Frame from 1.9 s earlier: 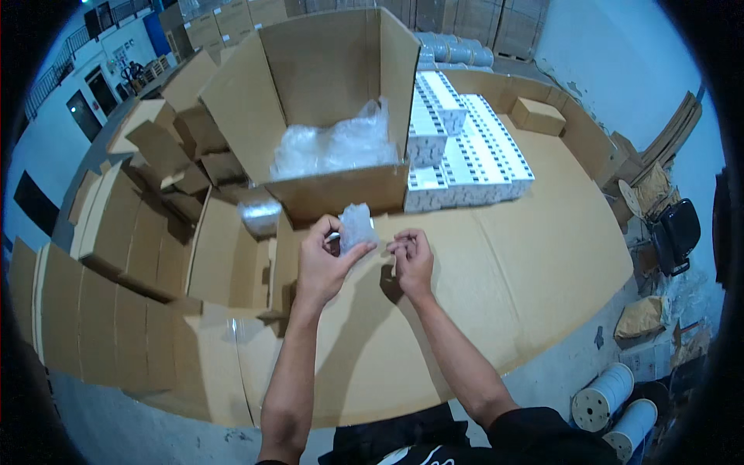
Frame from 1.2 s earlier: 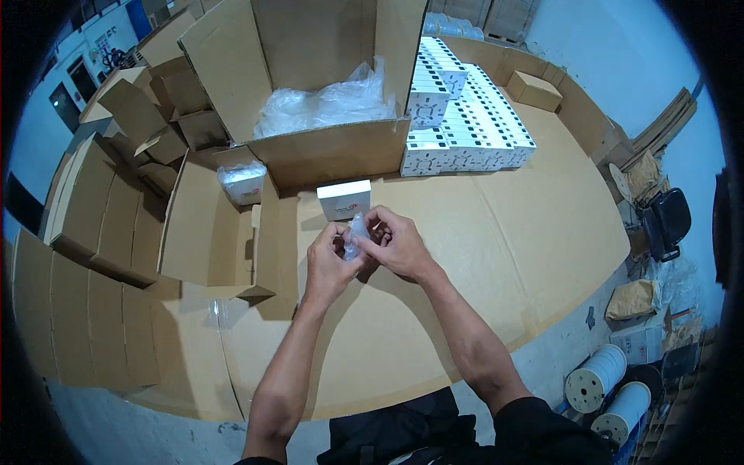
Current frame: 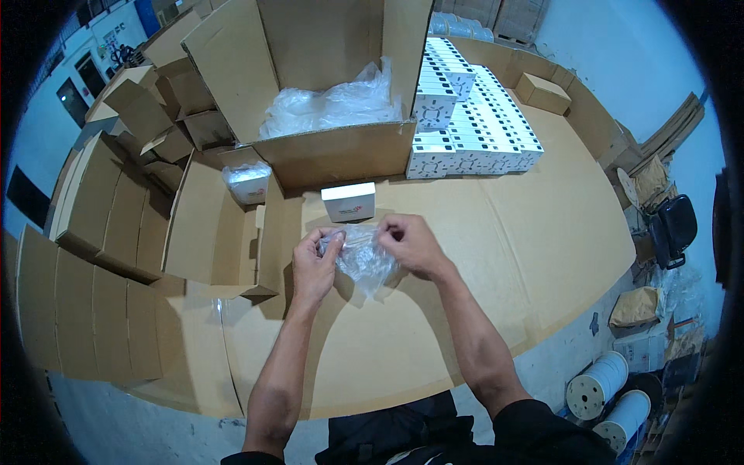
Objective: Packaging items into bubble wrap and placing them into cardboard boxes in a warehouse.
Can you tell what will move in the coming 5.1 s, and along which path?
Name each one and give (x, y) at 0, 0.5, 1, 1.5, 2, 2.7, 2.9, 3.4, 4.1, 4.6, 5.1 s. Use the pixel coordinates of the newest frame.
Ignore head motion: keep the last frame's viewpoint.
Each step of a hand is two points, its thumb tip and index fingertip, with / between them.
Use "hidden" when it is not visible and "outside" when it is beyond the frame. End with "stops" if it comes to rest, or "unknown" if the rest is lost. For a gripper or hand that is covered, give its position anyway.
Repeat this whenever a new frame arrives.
clear plastic bag: (365, 260) (375, 267) (364, 266) (373, 257) (371, 248) (356, 253) (372, 242) (353, 248) (354, 248) (345, 254) (349, 254)
left hand: (343, 236)/(342, 236) (356, 246)/(353, 246) (334, 234)/(336, 238) (349, 243)/(344, 248) (343, 244)/(334, 239) (324, 231)/(329, 236) (318, 229)/(323, 238) (322, 230)/(324, 243) (320, 230)/(326, 241) (309, 228)/(325, 228) (315, 231)/(332, 235)
right hand: (375, 239)/(377, 238) (390, 217)/(393, 214) (376, 236)/(376, 235) (380, 222)/(389, 232) (384, 216)/(392, 227) (373, 218)/(378, 226) (395, 202)/(393, 226) (365, 227)/(365, 234) (388, 219)/(388, 204) (379, 250)/(359, 235) (372, 252)/(355, 236)

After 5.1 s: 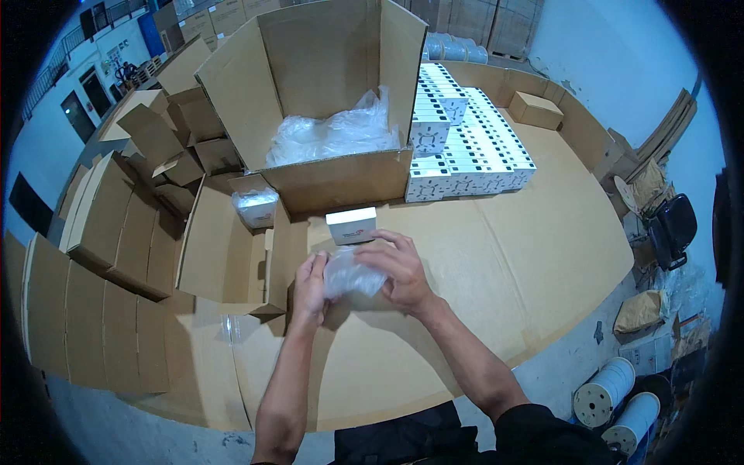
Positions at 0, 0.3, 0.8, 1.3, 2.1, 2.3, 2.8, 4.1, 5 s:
clear plastic bag: (352, 274) (356, 258) (361, 264) (360, 278) (361, 273) (362, 269) (361, 272) (358, 276) (351, 259)
left hand: (320, 253)/(335, 257) (335, 256)/(339, 247) (340, 255)/(344, 270) (345, 259)/(335, 243) (336, 257)/(345, 272) (335, 258)/(335, 272) (365, 271)/(344, 271) (375, 294)/(348, 257) (359, 277)/(338, 249)
right hand: (374, 272)/(358, 257) (373, 250)/(368, 253) (386, 233)/(379, 231) (373, 248)/(369, 247) (384, 242)/(381, 250) (394, 231)/(387, 236) (375, 251)/(377, 235) (353, 257)/(348, 245) (373, 226)/(370, 207)

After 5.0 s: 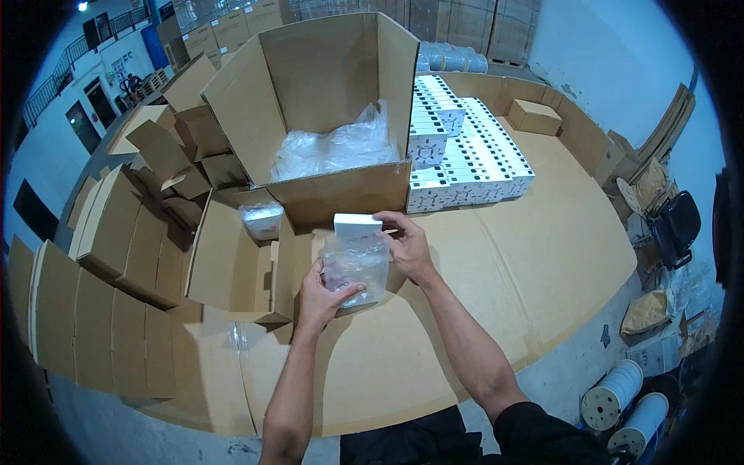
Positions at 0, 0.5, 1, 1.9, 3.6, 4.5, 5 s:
clear plastic bag: (355, 270) (356, 273) (353, 275) (361, 280) (344, 253) (352, 263) (352, 265)
small white product box: (358, 227) (370, 206) (366, 217) (358, 257) (346, 256) (354, 265) (354, 267)
left hand: (362, 287)/(341, 259) (363, 287)/(343, 264) (361, 285)/(340, 262) (354, 268)/(349, 268) (334, 252)/(330, 233) (332, 251)/(328, 257) (331, 251)/(327, 256)
right hand: (375, 237)/(372, 219) (391, 222)/(402, 215) (390, 226)/(399, 217) (378, 239)/(385, 232) (366, 249)/(357, 229) (374, 244)/(378, 241) (366, 269)/(357, 254)

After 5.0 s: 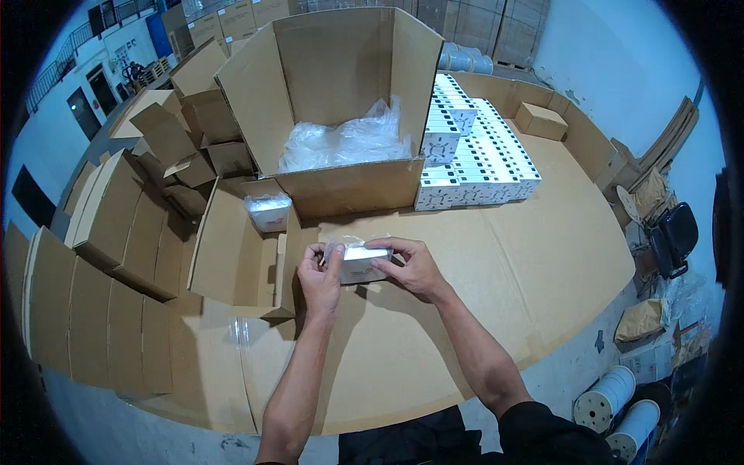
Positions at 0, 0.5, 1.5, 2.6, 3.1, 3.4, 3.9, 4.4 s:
clear plastic bag: (360, 260) (368, 261) (344, 229) (268, 215) stops
small white product box: (363, 263) (371, 262) (344, 229) (269, 216) stops
left hand: (339, 245)/(334, 250) (359, 262)/(359, 251) (361, 324)/(336, 291) (353, 371)/(330, 340) (353, 369)/(332, 338) (344, 363)/(326, 332) (355, 320)/(347, 297) (363, 293)/(355, 271)
right hand: (374, 265)/(366, 249) (374, 263)/(368, 247) (375, 232)/(367, 217) (291, 218)/(281, 205) (286, 218)/(291, 216) (320, 218)/(316, 199) (476, 136)/(474, 123) (464, 129)/(464, 111)

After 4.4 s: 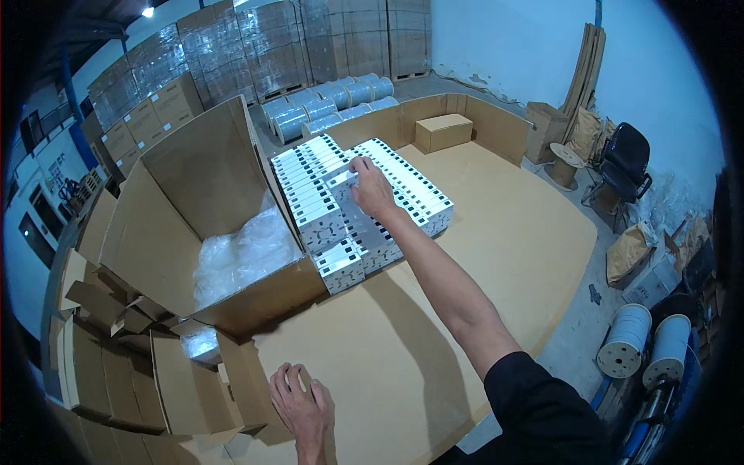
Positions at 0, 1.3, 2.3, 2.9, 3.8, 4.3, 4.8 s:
small white product box: (344, 189) (308, 340) (291, 343) stops
left hand: (314, 386)/(298, 370) (281, 358)/(283, 348) (287, 356)/(273, 340) (278, 361)/(255, 345) (240, 304)/(245, 271) (208, 253)/(206, 237) (198, 227)/(196, 222)
right hand: (356, 187)/(350, 168) (326, 336)/(322, 321) (325, 339)/(320, 322) (340, 331)/(323, 314) (344, 337)/(333, 330) stops

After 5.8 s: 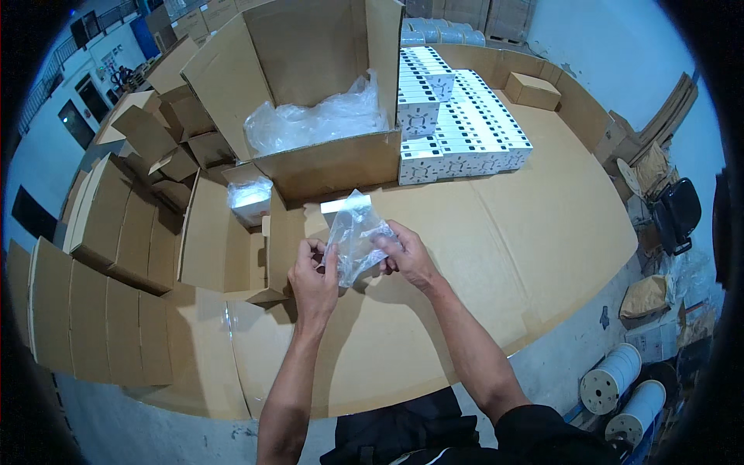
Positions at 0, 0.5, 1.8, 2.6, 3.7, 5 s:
clear plastic bag: (355, 238) (365, 246) (353, 262) (349, 265) (345, 264) (346, 276)
left hand: (332, 247)/(324, 252) (337, 265)/(323, 260) (318, 247)/(325, 250) (313, 248)/(324, 258) (319, 245)/(318, 243) (355, 267)/(332, 254)
right hand: (375, 237)/(371, 240) (390, 229)/(392, 231) (378, 265)/(381, 261) (374, 225)/(375, 236) (366, 232)/(372, 240) (364, 261)/(364, 254)

